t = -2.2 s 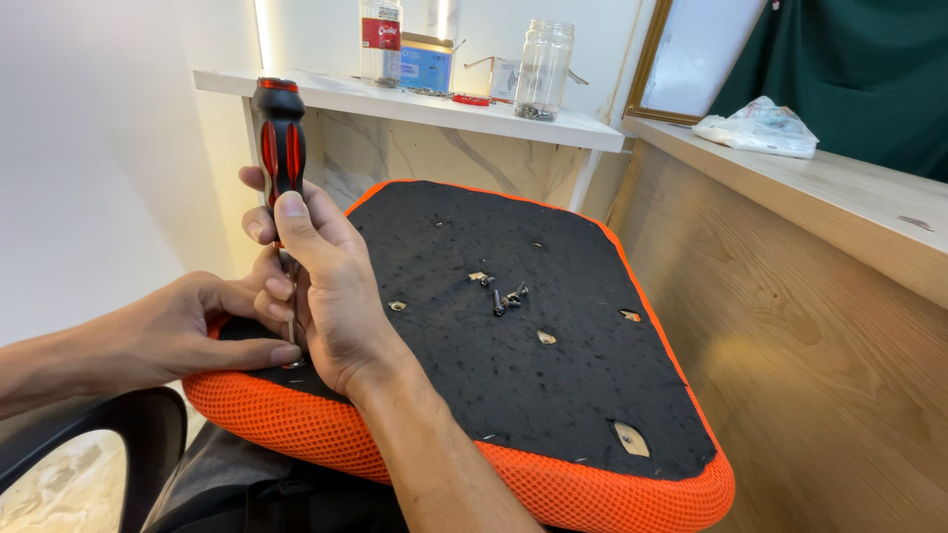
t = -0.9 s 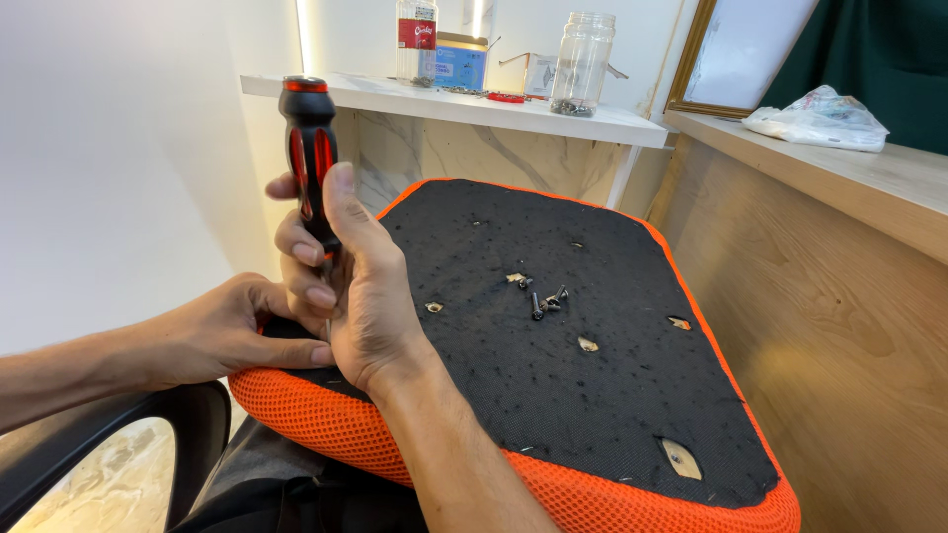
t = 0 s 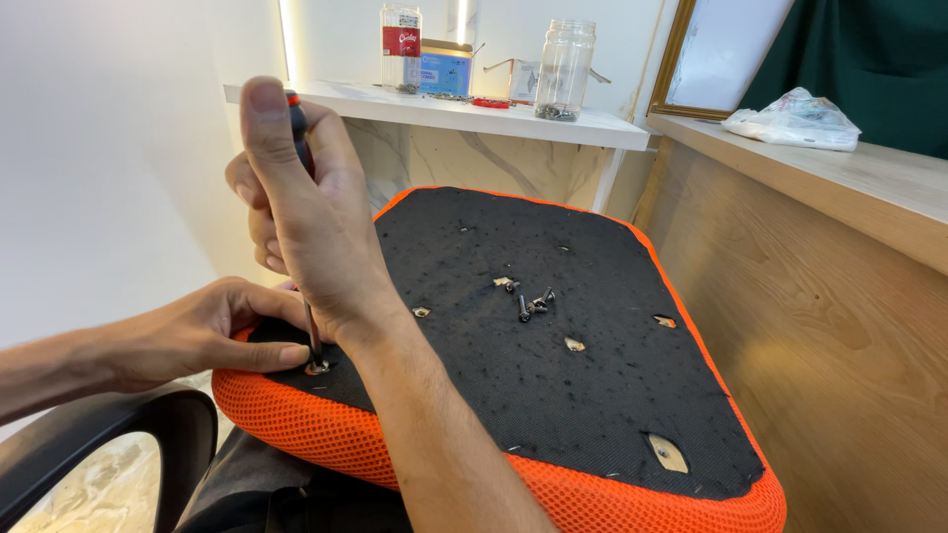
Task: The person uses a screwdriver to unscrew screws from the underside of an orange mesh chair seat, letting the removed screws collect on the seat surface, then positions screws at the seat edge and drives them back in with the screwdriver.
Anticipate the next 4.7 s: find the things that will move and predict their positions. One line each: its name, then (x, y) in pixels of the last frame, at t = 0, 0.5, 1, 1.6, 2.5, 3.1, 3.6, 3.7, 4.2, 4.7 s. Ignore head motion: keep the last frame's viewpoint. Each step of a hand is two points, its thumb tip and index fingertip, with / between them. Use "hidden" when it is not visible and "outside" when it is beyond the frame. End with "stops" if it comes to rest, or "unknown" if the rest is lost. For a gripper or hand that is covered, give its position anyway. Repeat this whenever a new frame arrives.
red and black screwdriver: (298, 207) (321, 202) (295, 202) (323, 209) (318, 209) (339, 212) (332, 211) (344, 215) stops
left hand: (304, 361)/(324, 347) (310, 310)/(325, 308) (313, 322)/(315, 329) (314, 319)/(328, 310) (312, 322)/(320, 319) (315, 321)/(324, 312) (317, 322)/(330, 311) (317, 322)/(334, 306) (318, 322)/(336, 300) (320, 321)/(331, 308)
right hand: (270, 95)/(257, 146) (334, 170)/(298, 184) (315, 170)/(278, 206) (356, 171)/(296, 195) (362, 167)/(290, 201) (388, 169)/(320, 209) (378, 176)/(317, 207) (395, 168)/(315, 203) (409, 168)/(318, 191) (389, 172)/(326, 206)

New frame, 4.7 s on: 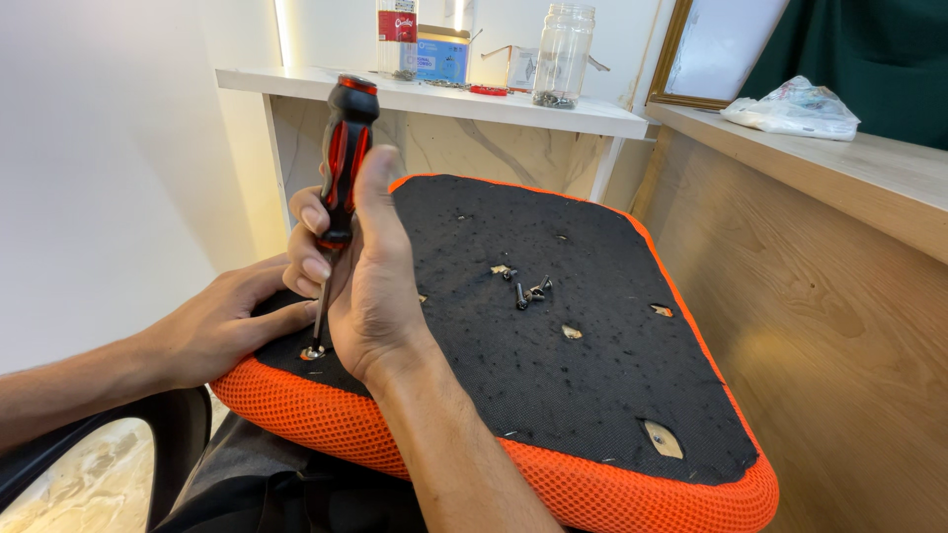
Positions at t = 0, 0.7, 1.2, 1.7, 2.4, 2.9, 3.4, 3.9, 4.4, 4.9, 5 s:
red and black screwdriver: (339, 198) (338, 198) (331, 192) (328, 193) (381, 212) (337, 196) (367, 206) (379, 212) (385, 213) (379, 213) (376, 210)
right hand: (386, 152)/(321, 189) (404, 153)/(300, 182) (384, 147)/(296, 175) (377, 156)/(303, 178) (455, 170)/(360, 204) (378, 160)/(318, 178) (424, 161)/(344, 182) (446, 164)/(357, 176) (452, 176)/(375, 188) (447, 173)/(371, 184) (444, 164)/(356, 177)

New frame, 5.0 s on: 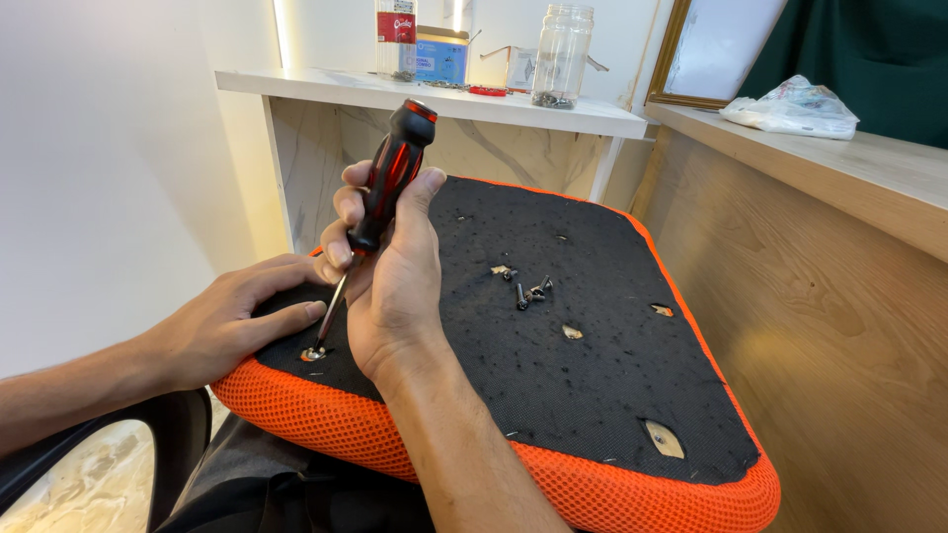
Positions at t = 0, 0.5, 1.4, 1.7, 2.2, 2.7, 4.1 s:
right hand: (444, 164)/(356, 177) (439, 159)/(344, 177) (434, 162)/(342, 174) (435, 158)/(347, 177) (434, 161)/(337, 180) (429, 163)/(358, 181) (456, 181)/(374, 184)

